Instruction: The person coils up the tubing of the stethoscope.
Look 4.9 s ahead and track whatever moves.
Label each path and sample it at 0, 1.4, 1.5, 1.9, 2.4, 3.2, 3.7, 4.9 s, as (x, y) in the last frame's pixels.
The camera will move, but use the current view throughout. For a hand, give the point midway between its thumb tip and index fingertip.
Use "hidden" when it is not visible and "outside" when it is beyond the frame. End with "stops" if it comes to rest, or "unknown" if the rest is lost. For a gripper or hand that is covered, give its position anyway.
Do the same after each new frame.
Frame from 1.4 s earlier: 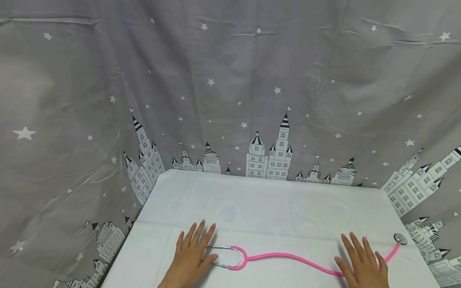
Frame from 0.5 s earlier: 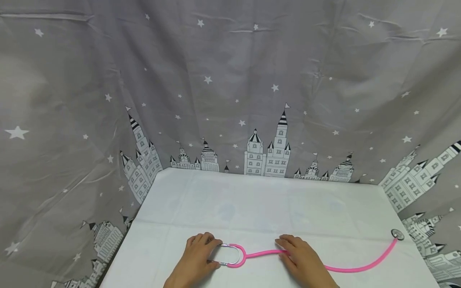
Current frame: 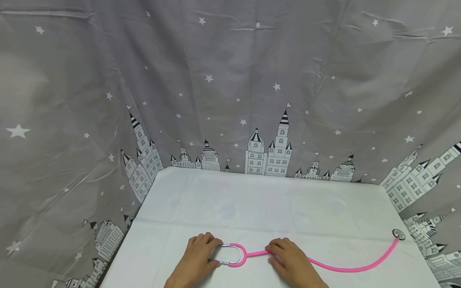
pink stethoscope: (268, 253) (273, 241) (273, 241) (275, 244) (277, 240) (278, 239) (279, 241) (265, 246)
left hand: (213, 253) (217, 253) (217, 253) (220, 251) (217, 245) (217, 245) (220, 245) (228, 249)
right hand: (259, 254) (265, 241) (266, 242) (269, 244) (278, 244) (282, 245) (276, 245) (259, 247)

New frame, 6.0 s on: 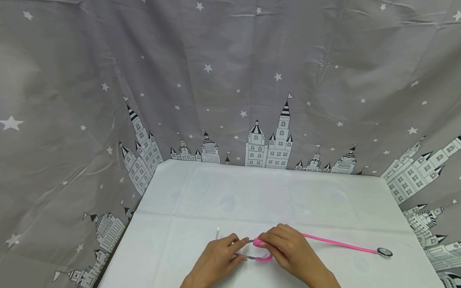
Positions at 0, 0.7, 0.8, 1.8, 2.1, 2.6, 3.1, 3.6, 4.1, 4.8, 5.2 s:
left hand: (239, 250) (243, 254) (244, 255) (248, 263) (249, 264) (250, 264) stops

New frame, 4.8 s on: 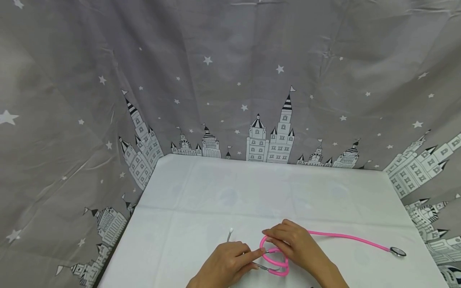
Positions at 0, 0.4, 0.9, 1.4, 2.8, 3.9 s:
pink stethoscope: (264, 240) (266, 239) (271, 237) (272, 236) (274, 233) (266, 247)
left hand: (253, 260) (254, 260) (255, 262) (256, 263) (251, 253) (238, 228)
right hand: (257, 237) (260, 235) (269, 231) (277, 228) (279, 234) (264, 254)

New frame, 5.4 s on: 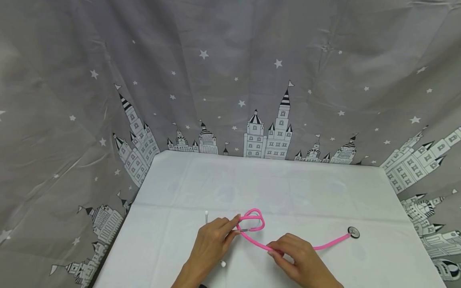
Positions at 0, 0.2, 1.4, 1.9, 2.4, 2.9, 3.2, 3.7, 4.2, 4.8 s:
pink stethoscope: (261, 245) (263, 245) (268, 242) (269, 247) (270, 256) (270, 257) (271, 257) (273, 258) (273, 253) (274, 252)
left hand: (232, 225) (235, 229) (249, 246) (255, 255) (257, 262) (254, 264) (254, 264) (258, 263) stops
right hand: (259, 250) (260, 248) (262, 236) (262, 236) (260, 240) (262, 241) (262, 242) (266, 239) (271, 235) (272, 234)

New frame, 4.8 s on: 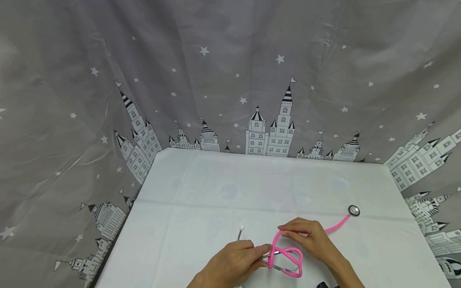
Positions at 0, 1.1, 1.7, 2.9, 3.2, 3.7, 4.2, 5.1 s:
pink stethoscope: (275, 250) (277, 249) (278, 250) (274, 230) (270, 222) (254, 221) (250, 220) (255, 226)
left hand: (260, 258) (262, 261) (261, 263) (248, 241) (241, 229) (233, 221) (230, 219) (238, 224)
right hand: (273, 231) (273, 231) (282, 227) (286, 230) (281, 237) (272, 253) (273, 258) (265, 259)

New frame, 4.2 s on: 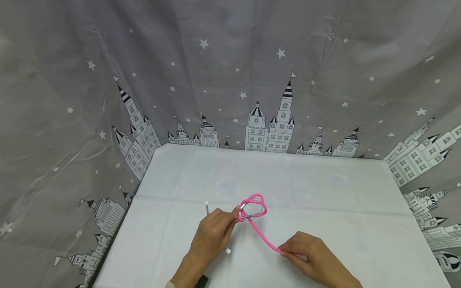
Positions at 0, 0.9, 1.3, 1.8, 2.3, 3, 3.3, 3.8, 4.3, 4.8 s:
pink stethoscope: (250, 216) (255, 222) (264, 230) (267, 241) (272, 248) (277, 252) stops
left hand: (230, 215) (238, 220) (246, 229) (254, 241) (259, 254) (262, 257) stops
right hand: (273, 253) (265, 254) (267, 242) (265, 231) (265, 227) (270, 226) (270, 227) (270, 229) (274, 228) (278, 225)

